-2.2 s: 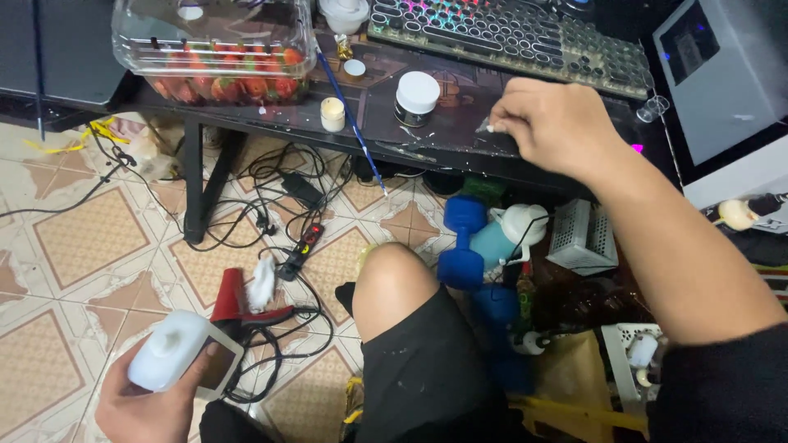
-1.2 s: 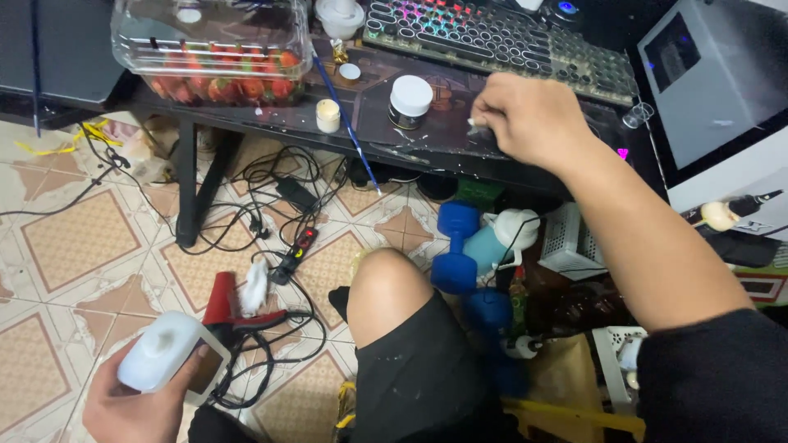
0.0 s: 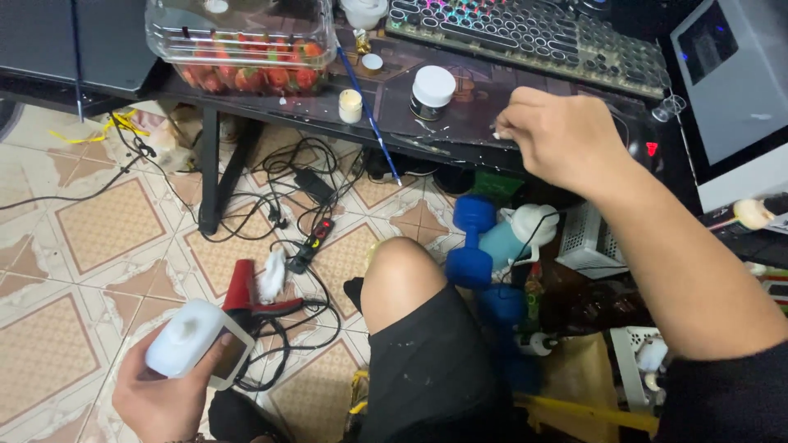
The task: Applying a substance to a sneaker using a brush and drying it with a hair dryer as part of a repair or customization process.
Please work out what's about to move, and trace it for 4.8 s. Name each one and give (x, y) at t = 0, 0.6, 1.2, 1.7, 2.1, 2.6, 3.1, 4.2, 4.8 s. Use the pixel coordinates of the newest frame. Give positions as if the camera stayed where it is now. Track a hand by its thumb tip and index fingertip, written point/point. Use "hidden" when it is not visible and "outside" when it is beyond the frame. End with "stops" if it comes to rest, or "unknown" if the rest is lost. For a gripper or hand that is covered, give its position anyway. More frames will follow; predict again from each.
white plastic bottle: (199, 342) (194, 345) (203, 340) (201, 345) (207, 348) (199, 357) (202, 358) (208, 348) (216, 330)
small white cotton wad: (497, 134) (489, 122) (487, 132) (491, 142) (447, 134) (440, 142) (441, 150) (453, 159) (524, 109)
left hand: (222, 343)/(172, 333) (220, 347)/(172, 337) (226, 346)/(176, 335) (226, 350)/(174, 340) (230, 352)/(180, 337) (223, 359)/(174, 348) (229, 361)/(177, 349) (236, 352)/(186, 338) (241, 334)/(197, 321)
right hand: (510, 121)/(509, 126) (503, 114)/(503, 118) (505, 127)/(501, 131) (508, 136)/(502, 138) (461, 127)/(459, 130) (455, 136)/(451, 137) (456, 142)/(452, 144) (466, 156)/(468, 156) (542, 120)/(527, 103)

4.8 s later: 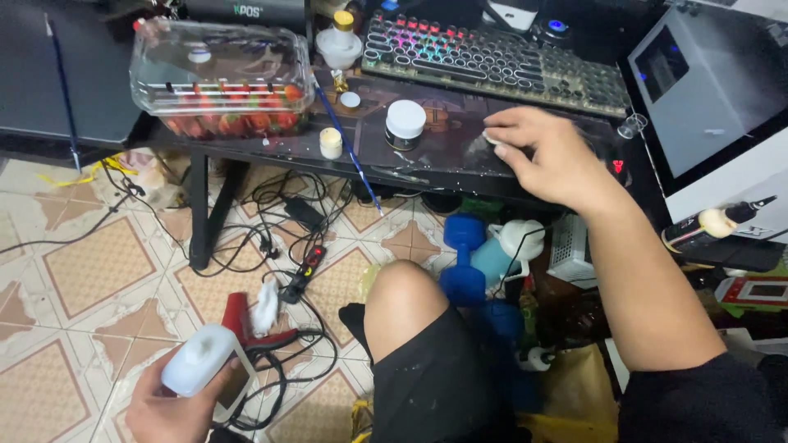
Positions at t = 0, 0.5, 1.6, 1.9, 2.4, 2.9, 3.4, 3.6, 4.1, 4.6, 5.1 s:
white plastic bottle: (207, 365) (203, 370) (199, 375) (199, 375) (198, 401) (187, 415) (182, 426) (200, 401) outside outside outside
small white cotton wad: (490, 138) (487, 131) (470, 138) (472, 153) (479, 171) (460, 284) hidden hidden hidden hidden hidden
left hand: (232, 368)/(187, 357) (230, 376)/(182, 361) (225, 378)/(182, 367) (226, 382)/(179, 371) (222, 403)/(170, 392) (220, 412)/(160, 408) (214, 423)/(161, 418) (233, 406)/(174, 394) outside outside outside
right hand: (507, 146)/(492, 132) (499, 132)/(499, 130) (483, 137)/(482, 139) (485, 150)/(484, 151) (489, 162)/(495, 160) (462, 284)/(465, 282) (409, 316)/(408, 294) (398, 318)/(388, 301) (380, 337)/(368, 319) (415, 292)/(409, 281) (424, 281)/(419, 268)

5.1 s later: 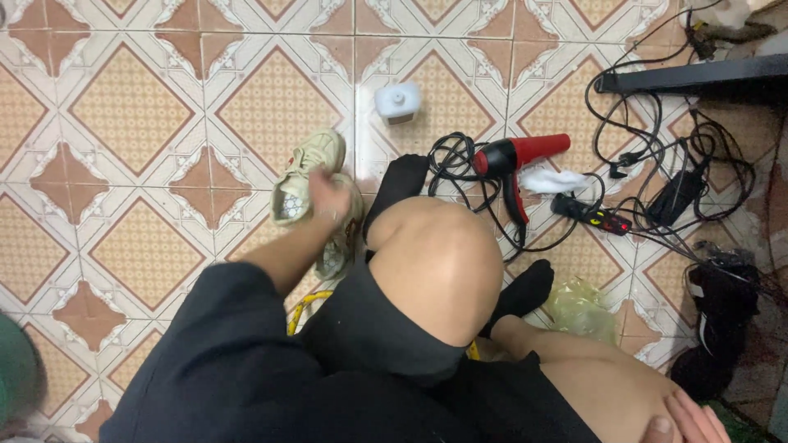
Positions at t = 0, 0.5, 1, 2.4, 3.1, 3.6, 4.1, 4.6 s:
cream sneaker: (341, 234) (338, 200) (319, 181) (583, 67) (613, 69) (638, 67) (647, 77) (652, 86)
red and black hair dryer: (511, 155) (511, 155) (522, 143) outside (777, 309) outside outside outside
left hand: (342, 187)/(328, 171) (339, 210)/(328, 228) (309, 216)/(295, 215) (514, 87)/(511, 40) (523, 95)/(531, 55) (533, 101)/(549, 69) (538, 99)/(556, 79) (543, 110)/(561, 103)
right hand: (660, 411)/(670, 397) (624, 369)/(633, 351) (498, 192)/(518, 181) (721, 355)/(653, 304) (716, 384)/(643, 318) (714, 391)/(648, 322) (700, 374)/(656, 322) (718, 389)/(658, 330)

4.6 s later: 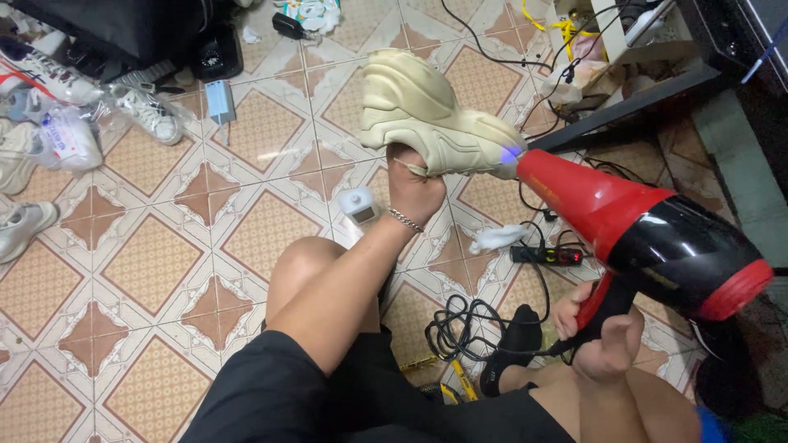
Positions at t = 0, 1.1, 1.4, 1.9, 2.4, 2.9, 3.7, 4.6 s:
cream sneaker: (436, 121) (434, 117) (430, 115) (441, 118) (428, 125) (440, 134) (446, 115) (564, 197)
red and black hair dryer: (646, 234) (629, 225) (635, 228) (634, 231) (640, 226) (617, 217) (424, 282) (448, 326)
left hand: (432, 170)/(438, 161) (430, 170)/(442, 161) (429, 168)/(442, 158) (436, 171)/(447, 162) (424, 154)/(426, 139) (432, 150)/(414, 137) (415, 133)/(413, 142) (470, 226)/(490, 250)
right hand: (622, 316)/(577, 297) (612, 310)/(568, 289) (614, 314)/(570, 291) (610, 314)/(567, 294) (623, 310)/(570, 294) (602, 290)/(560, 280) (444, 306)/(449, 292) (474, 274)/(549, 226)

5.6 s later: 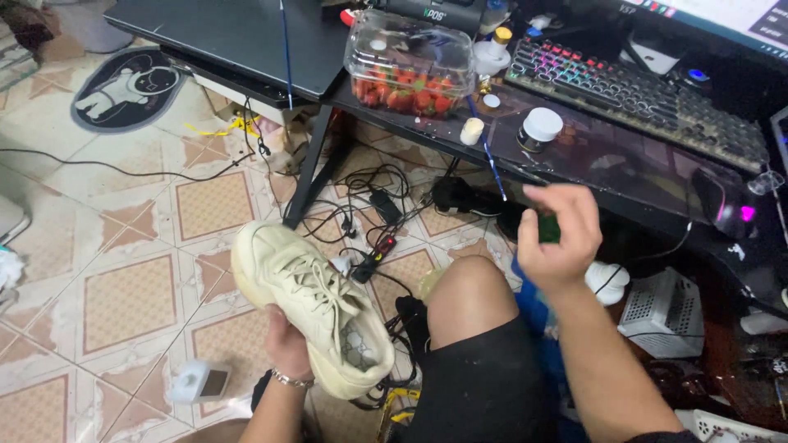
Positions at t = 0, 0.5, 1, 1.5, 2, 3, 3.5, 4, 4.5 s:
cream sneaker: (310, 308) (313, 311) (323, 316) (319, 313) (309, 310) (328, 316) (366, 300) (381, 287) (376, 287)
long blue paintbrush: (287, 52) (287, 52) (287, 52) (287, 52) (283, 82) (638, 62) (589, 74) (575, 74) (572, 75)
left hand: (272, 310)/(299, 282) (273, 314)/(298, 286) (281, 314)/(310, 286) (270, 314)/(303, 282) (262, 313)/(296, 280) (277, 306)/(304, 281) (322, 278)/(347, 265) (338, 264)/(366, 258) (334, 264)/(352, 254)
right hand: (524, 215)/(522, 196) (494, 170)/(489, 156) (503, 179)/(495, 156) (356, 180)/(334, 148) (292, 121)/(282, 101) (636, 54)/(632, 49) (543, 77)/(568, 59) (515, 90)/(539, 75) (518, 87)/(542, 73)

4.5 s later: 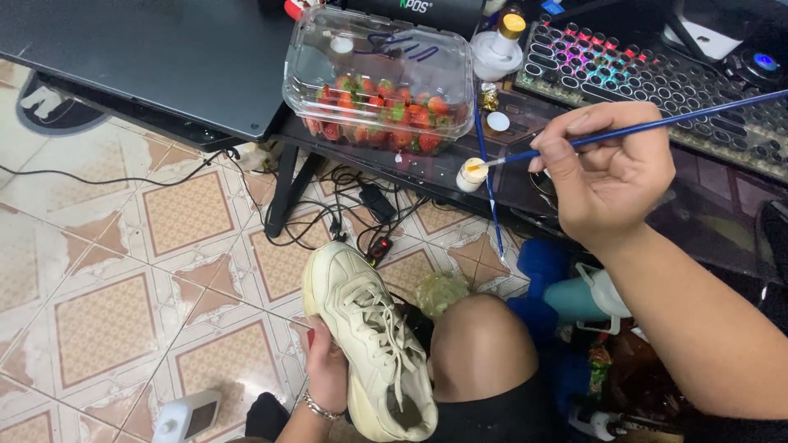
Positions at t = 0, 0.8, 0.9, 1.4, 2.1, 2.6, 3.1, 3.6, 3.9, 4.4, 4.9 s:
cream sneaker: (368, 341) (369, 342) (369, 341) (370, 343) (354, 337) (308, 345) (306, 335) (306, 331) stops
long blue paintbrush: (634, 129) (635, 121) (642, 118) (644, 115) (542, 272) (444, 262) (423, 287) (426, 301) (429, 305) (437, 305) (442, 313)
left hand: (317, 322)/(338, 299) (328, 325)/(368, 307) (330, 325)/(367, 307) (343, 334)/(370, 311) (370, 328)/(339, 293) (337, 348)/(270, 306) (338, 348)/(261, 312) (340, 345)/(262, 309) (342, 343)/(263, 307) (346, 342)/(263, 307) (349, 343)/(266, 307)
right hand: (549, 138)/(589, 126) (548, 139)/(586, 125) (556, 134)/(595, 121) (580, 126)/(623, 115) (530, 297)/(546, 283) (356, 292)/(381, 288) (334, 325)/(354, 315) (329, 331)/(348, 325) (330, 332)/(347, 327) (331, 330)/(346, 327) (330, 336)/(344, 336)

